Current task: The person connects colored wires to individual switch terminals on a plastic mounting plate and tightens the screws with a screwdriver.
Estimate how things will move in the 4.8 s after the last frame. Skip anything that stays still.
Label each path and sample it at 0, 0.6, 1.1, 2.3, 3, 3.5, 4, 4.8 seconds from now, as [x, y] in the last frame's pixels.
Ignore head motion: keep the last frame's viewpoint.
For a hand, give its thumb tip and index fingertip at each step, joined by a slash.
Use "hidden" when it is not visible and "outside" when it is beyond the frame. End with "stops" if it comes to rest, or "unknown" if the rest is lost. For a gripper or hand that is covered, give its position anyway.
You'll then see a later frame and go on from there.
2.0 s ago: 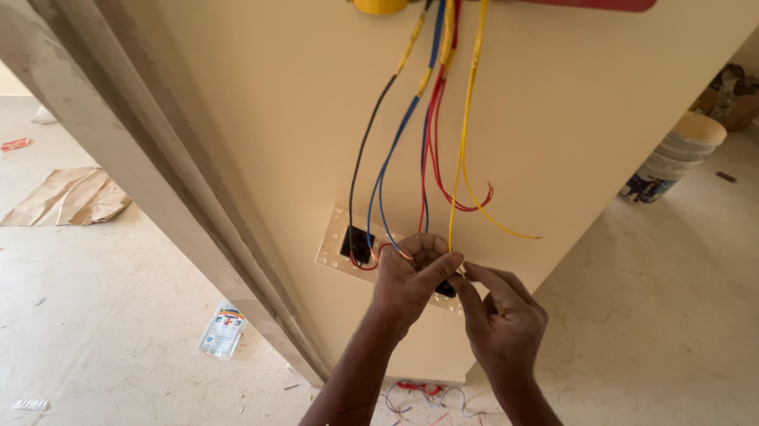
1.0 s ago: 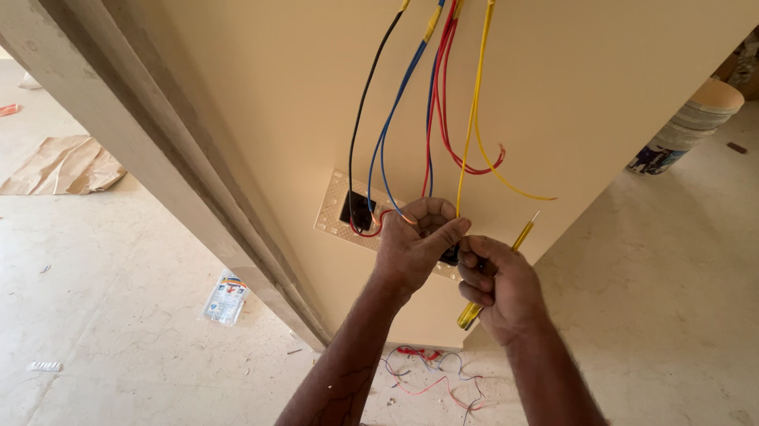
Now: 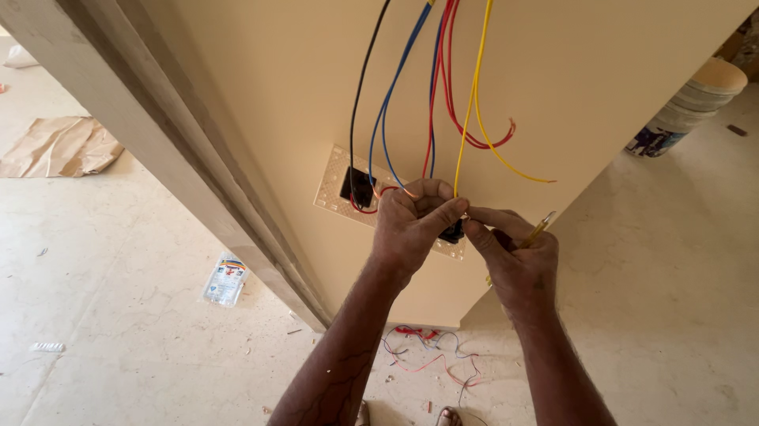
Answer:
yellow screwdriver: [523, 245] [516, 252] [504, 254] [447, 244] [455, 267] [461, 253] [477, 241] [475, 242]
yellow wire: [473, 89] [472, 87] [470, 97] [438, 97] stops
thin blue wire: [384, 142] [384, 142] [384, 142] [392, 151] [417, 151] [412, 148] [419, 149] [418, 149]
left hand: [461, 201]/[453, 207] [462, 202]/[455, 213] [439, 213]/[438, 200] [410, 191]/[413, 200] [429, 203]/[429, 208] [422, 198]/[425, 198] [428, 201]/[431, 207] [427, 201]/[429, 205]
right hand: [471, 226]/[471, 213] [468, 219]/[472, 213] [472, 216]/[479, 222] [422, 213]/[432, 216] [436, 220]/[442, 221] [431, 216]/[444, 199] [444, 212]/[441, 221] [439, 220]/[443, 210]

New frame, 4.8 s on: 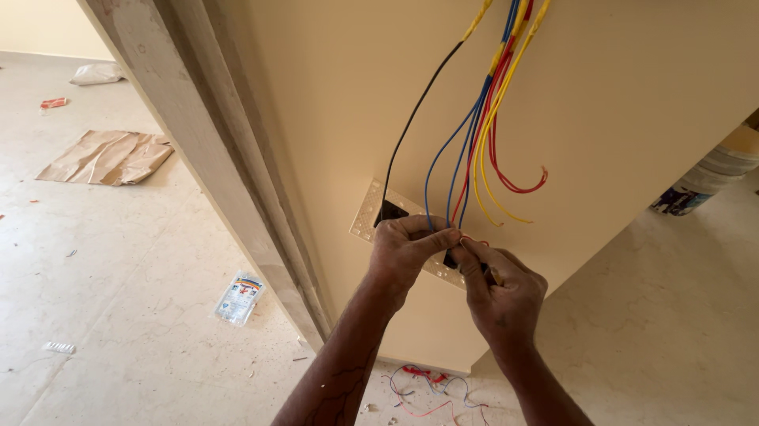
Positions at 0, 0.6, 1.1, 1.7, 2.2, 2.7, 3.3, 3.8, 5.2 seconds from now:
yellow screwdriver: [497, 278] [507, 272] [521, 269] [516, 268] [479, 293] [460, 289] [473, 287] [485, 292] [500, 285]
thin blue wire: [452, 186] [454, 188] [458, 187] [460, 195] [462, 204] stops
thin blue wire: [427, 180] [427, 180] [427, 180] [434, 179] [444, 184] [446, 186] [457, 188] stops
left hand: [454, 234]/[455, 238] [459, 236]/[461, 239] [461, 236]/[462, 239] [432, 212]/[446, 227] [447, 228]/[450, 228] [450, 232]/[445, 230] [456, 232]/[453, 229] stops
right hand: [464, 254]/[468, 245] [467, 250]/[463, 242] [469, 254]/[469, 245] [473, 241]/[474, 241] [447, 255]/[456, 245] [452, 255]/[457, 254] [463, 249]/[467, 251] [460, 257]/[471, 247] [467, 250]/[460, 260]

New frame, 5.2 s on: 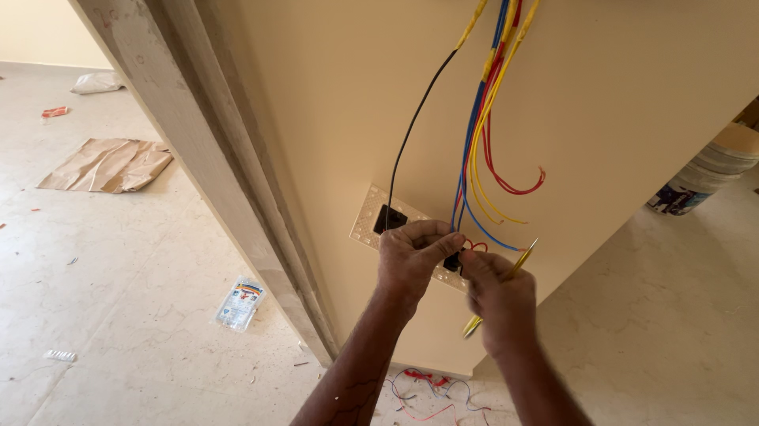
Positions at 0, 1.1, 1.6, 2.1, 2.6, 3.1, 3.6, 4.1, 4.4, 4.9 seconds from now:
white switch mounting plate: [410, 222] [410, 222] [410, 222] [410, 222] [410, 222] [410, 222] [425, 236] [415, 248] [406, 246] [413, 249]
yellow screwdriver: [502, 288] [506, 286] [504, 280] [501, 292] [508, 278] [525, 287] [519, 302] [523, 280] [522, 290] [535, 268]
thin blue wire: [457, 195] [455, 192] [454, 194] [456, 192] [452, 191] [417, 189] stops
left hand: [460, 237]/[459, 236] [456, 235]/[457, 234] [456, 237]/[454, 235] [456, 238]/[456, 238] [457, 235]/[457, 231] [446, 283]/[443, 299] [463, 270]/[473, 279] [460, 282]/[471, 287] [445, 278]/[456, 283] [448, 297]/[455, 302]
right hand: [468, 252]/[461, 263] [466, 262]/[461, 250] [463, 260]/[461, 251] [462, 264]/[467, 252] [469, 255]/[463, 252] [530, 277]/[535, 260] [512, 301]/[516, 268] [515, 292]/[520, 260] [535, 306]/[539, 293] [553, 271]/[570, 257]

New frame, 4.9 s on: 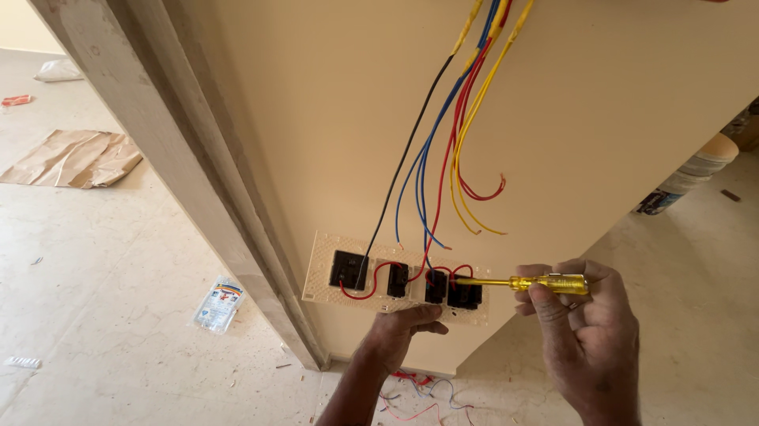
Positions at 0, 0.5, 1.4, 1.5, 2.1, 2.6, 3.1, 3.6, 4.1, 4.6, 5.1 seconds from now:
white switch mounting plate: [397, 279] [397, 279] [396, 287] [395, 284] [399, 285] [402, 284] [406, 288] [403, 291] [409, 295] [399, 283] [420, 288]
yellow screwdriver: [522, 283] [517, 283] [498, 286] [492, 286] [493, 289] [490, 289] [492, 293] [497, 293] [504, 294] [564, 280] [490, 227]
yellow wire: [459, 148] [459, 148] [459, 148] [459, 148] [459, 148] [459, 148] [459, 148] [459, 148] [459, 148] [459, 148] [469, 135]
left hand: [432, 307]/[439, 311] [432, 307]/[439, 310] [427, 311]/[427, 302] [424, 310]/[425, 302] [424, 308]/[424, 299] [427, 310]/[429, 301] [428, 315]/[429, 301] [434, 310]/[433, 295] [428, 310]/[435, 293] [421, 306]/[437, 309] [435, 306]/[446, 303]
right hand: [540, 287]/[556, 273] [528, 288]/[546, 274] [490, 288]/[507, 286] [491, 285]/[494, 285] [489, 295]/[492, 291] [484, 298]/[479, 280] [477, 296]/[482, 282] [489, 303]/[495, 286] [494, 295]/[500, 288] [562, 299]/[564, 277] [483, 244]/[491, 248]

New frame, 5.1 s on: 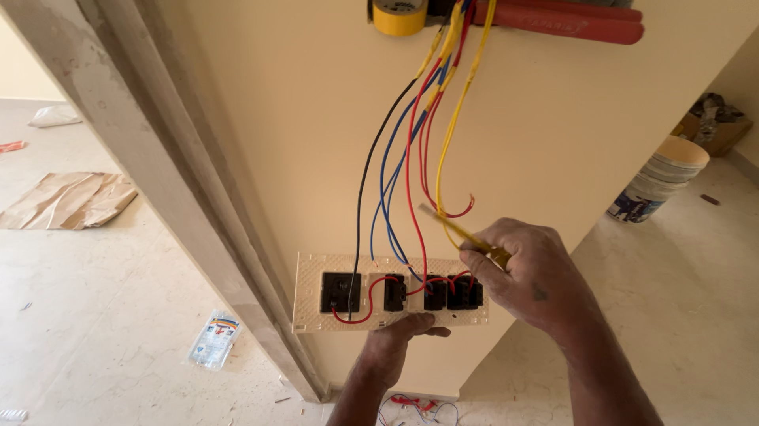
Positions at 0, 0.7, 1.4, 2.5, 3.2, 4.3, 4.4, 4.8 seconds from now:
yellow screwdriver: [468, 238] [470, 225] [478, 220] [469, 224] [449, 217] [452, 231] [453, 231] [470, 235]
yellow wire: [444, 154] [470, 143] [467, 133] [433, 137] [434, 135] [447, 136] [449, 136] [434, 142]
left hand: [427, 319]/[437, 315] [435, 323]/[445, 315] [438, 322]/[453, 329] [434, 295]/[430, 270] [443, 312]/[413, 252] [454, 340]/[447, 277] [451, 342]/[448, 287] [443, 329]/[426, 244]
right hand: [463, 254]/[472, 258] [444, 256]/[443, 254] [456, 252]/[456, 254] [453, 240]/[446, 241] [442, 239]/[439, 239] [439, 259]/[428, 253] [440, 261]/[428, 253] [471, 248]/[455, 245]

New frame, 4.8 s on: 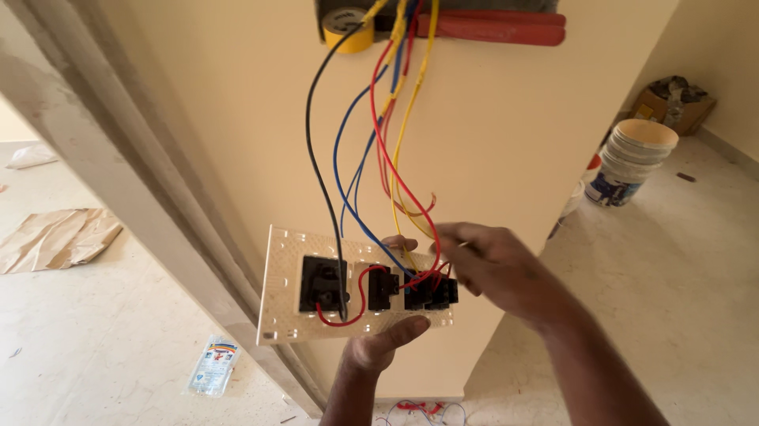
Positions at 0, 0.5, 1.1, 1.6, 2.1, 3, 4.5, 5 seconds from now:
white switch mounting plate: [365, 288] [357, 280] [358, 279] [349, 273] [354, 276] [358, 276] [343, 279] [335, 272]
yellow screwdriver: [439, 237] [511, 267] [510, 262] [496, 255] [489, 261] [483, 267] [470, 272] [466, 281]
left hand: [418, 330]/[398, 249] [412, 320]/[386, 243] [410, 319]/[388, 244] [406, 317]/[386, 244] [404, 315]/[387, 242] [397, 321]/[389, 262] [376, 312]/[379, 278] [364, 304]/[365, 275]
right hand: [438, 249]/[427, 248] [511, 272]/[520, 265] [513, 280]/[513, 264] [501, 276]/[500, 260] [482, 276]/[499, 255] [477, 280]/[496, 257] [467, 287]/[483, 266] [459, 297]/[476, 293]

